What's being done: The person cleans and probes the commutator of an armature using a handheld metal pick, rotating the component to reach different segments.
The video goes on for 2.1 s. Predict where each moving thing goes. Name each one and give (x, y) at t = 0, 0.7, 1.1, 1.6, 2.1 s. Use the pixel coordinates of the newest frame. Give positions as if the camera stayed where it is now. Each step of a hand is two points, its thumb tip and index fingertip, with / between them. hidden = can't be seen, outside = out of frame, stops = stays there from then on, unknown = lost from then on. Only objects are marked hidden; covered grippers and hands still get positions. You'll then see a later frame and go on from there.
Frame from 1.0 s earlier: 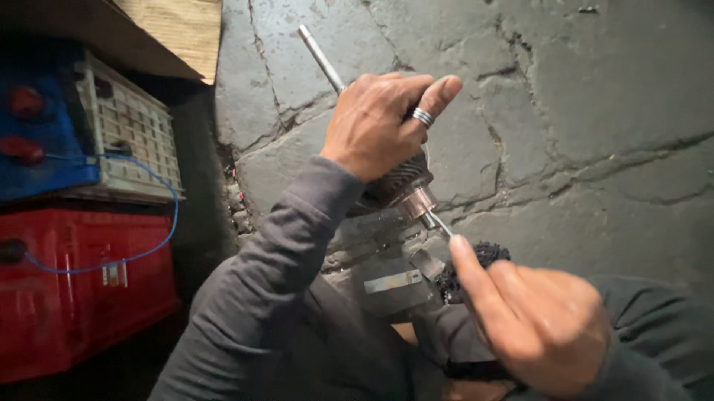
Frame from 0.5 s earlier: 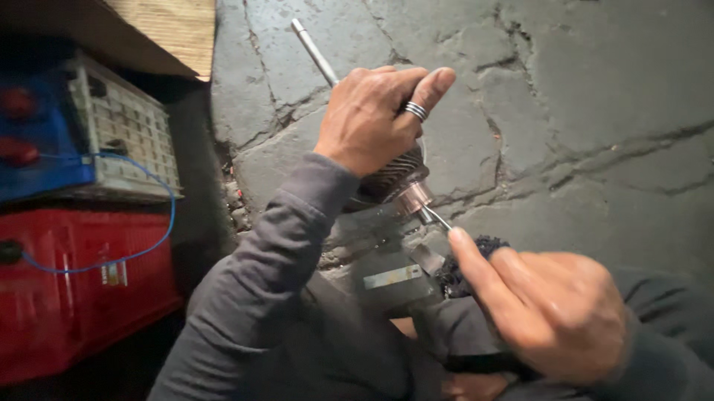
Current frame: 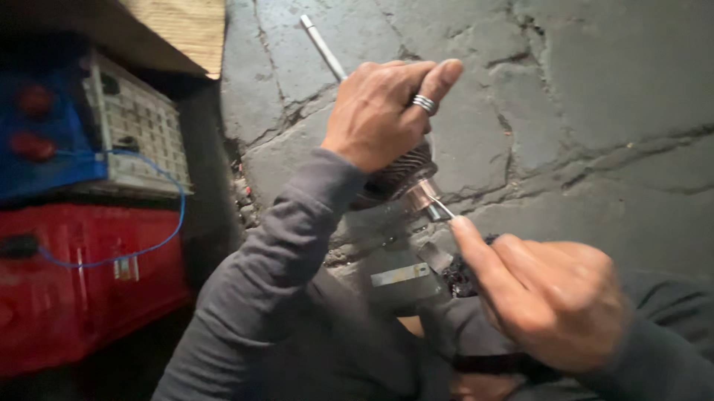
thin metal pick: (456, 221) (458, 227) (463, 237) (457, 227) (450, 220)
right hand: (495, 277)/(464, 225) (466, 267)/(467, 229) (462, 265)/(467, 231) (464, 259)/(468, 229) (462, 265)/(460, 228)

